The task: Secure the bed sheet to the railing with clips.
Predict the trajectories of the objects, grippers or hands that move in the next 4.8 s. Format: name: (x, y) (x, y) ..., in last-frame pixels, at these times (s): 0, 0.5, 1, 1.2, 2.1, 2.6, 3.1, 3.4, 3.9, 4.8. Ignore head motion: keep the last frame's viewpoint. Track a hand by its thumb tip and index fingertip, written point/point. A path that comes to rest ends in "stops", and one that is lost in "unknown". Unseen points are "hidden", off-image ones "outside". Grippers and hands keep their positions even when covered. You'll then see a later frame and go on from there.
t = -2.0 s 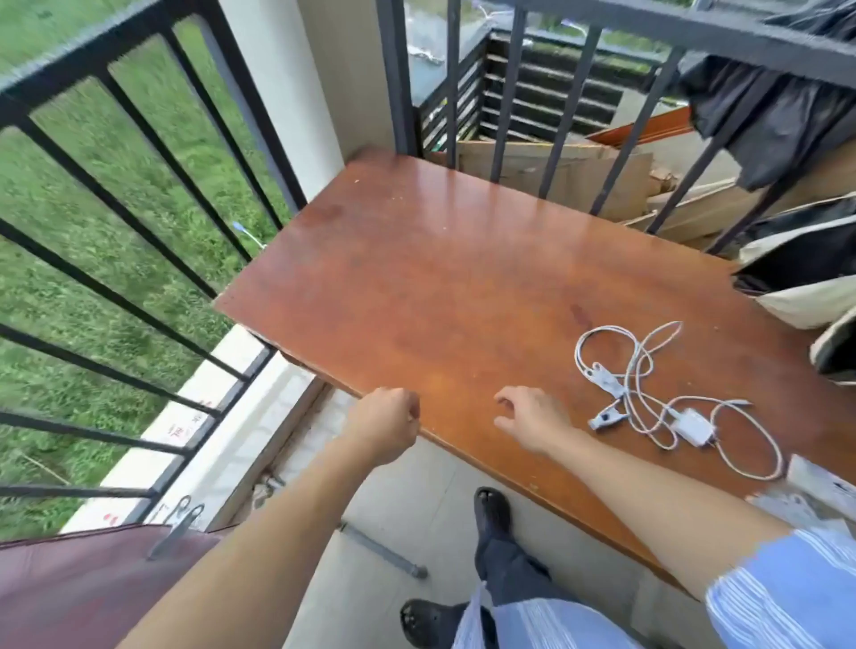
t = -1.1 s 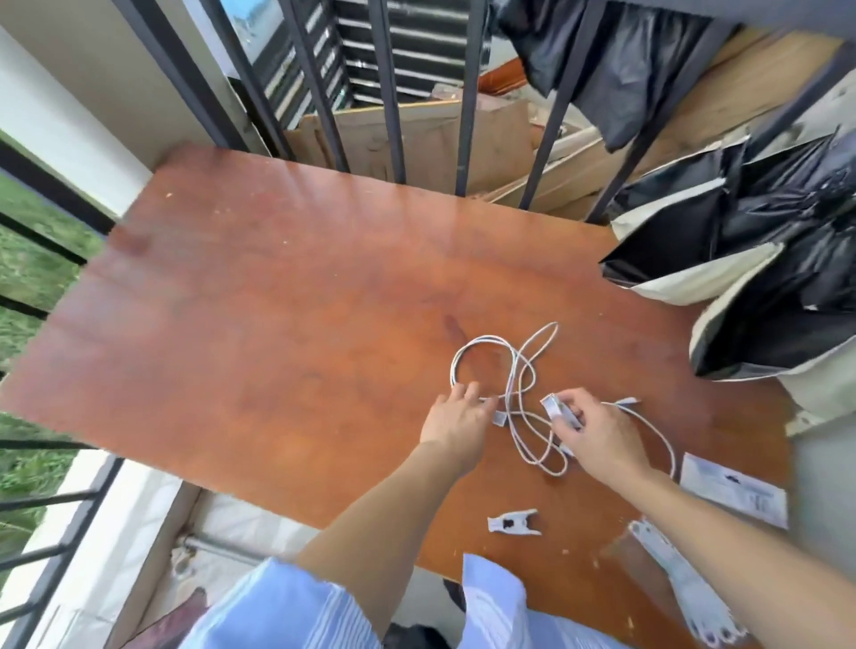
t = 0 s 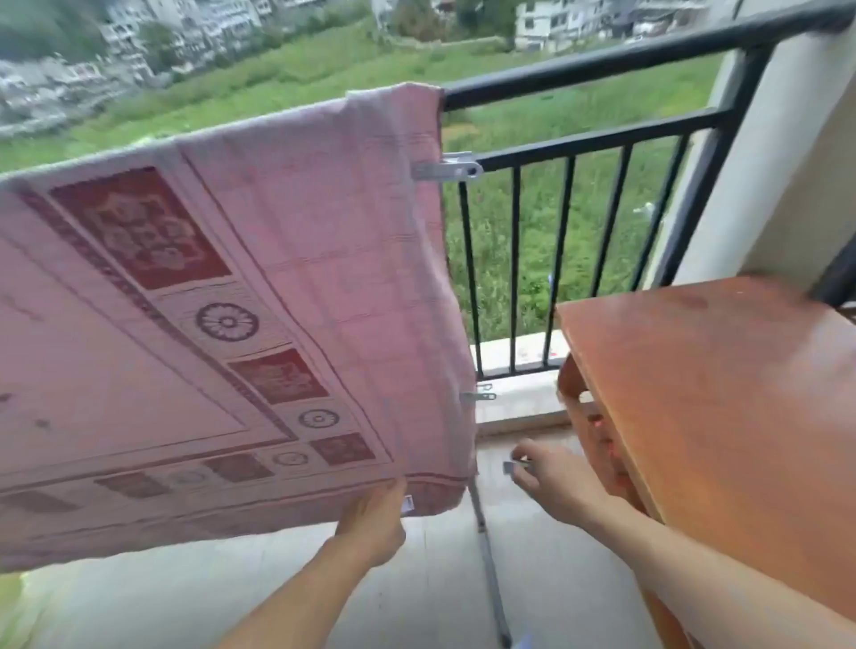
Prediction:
gray plastic clip: (516, 467) (117, 534) outside outside outside outside outside outside outside outside
gray plastic clip: (407, 504) outside outside outside outside outside outside outside outside outside
pink patterned bed sheet: (227, 335) (227, 335) (227, 335) (227, 335) (227, 335) (227, 335) (227, 335) (227, 335) outside outside
left hand: (384, 516)/(403, 490) outside outside outside outside outside outside outside outside outside
right hand: (507, 461)/(512, 457) (124, 540)/(134, 523) outside outside outside outside outside outside outside outside

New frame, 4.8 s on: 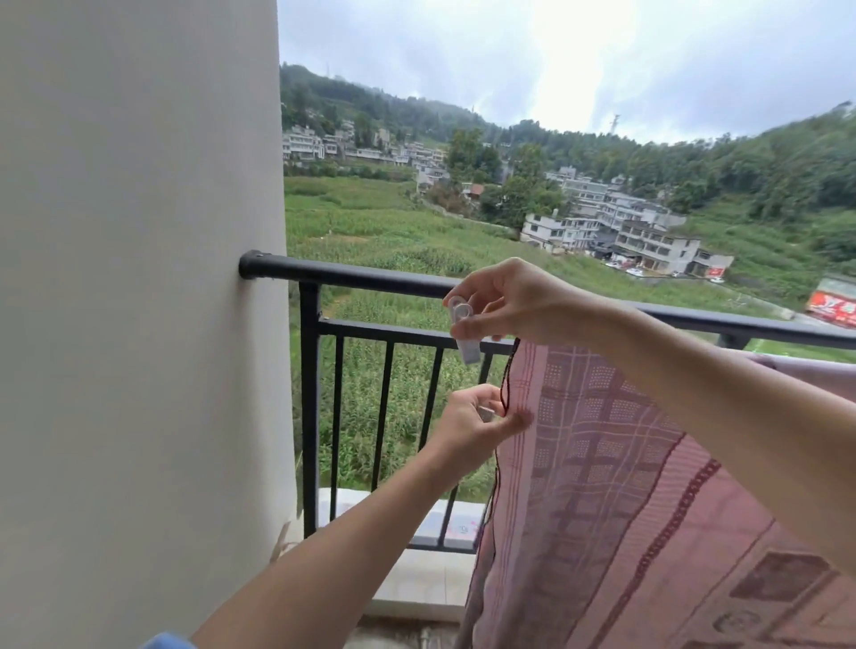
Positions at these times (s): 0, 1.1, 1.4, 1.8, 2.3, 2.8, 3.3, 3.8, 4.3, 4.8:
gray plastic clip: (465, 331) (512, 407) stops
gray plastic clip: (486, 413) hidden hidden (408, 497) (371, 546) (414, 589) (522, 624) (546, 639) (532, 619) (444, 583)
pink patterned bed sheet: (655, 508) (633, 567) (630, 570) (618, 533) (618, 533) (618, 533) (618, 533) (568, 502) (566, 533) outside
left hand: (539, 411)/(525, 414) (511, 425)/(511, 426) (518, 450)/(507, 456) (407, 470)/(424, 467) (367, 530)/(360, 510) (407, 568)/(395, 559) (458, 623)/(444, 596) (482, 583)/(470, 545) (454, 596)/(461, 600) (457, 603)/(451, 638)
right hand: (450, 335)/(446, 313) (493, 417)/(494, 395) (495, 409)/(482, 383) (458, 376)/(448, 341) (412, 572)/(414, 576) (423, 599)/(422, 609) (528, 634)/(557, 632) outside/(564, 641) (542, 639)/(538, 613) (449, 594)/(434, 582)

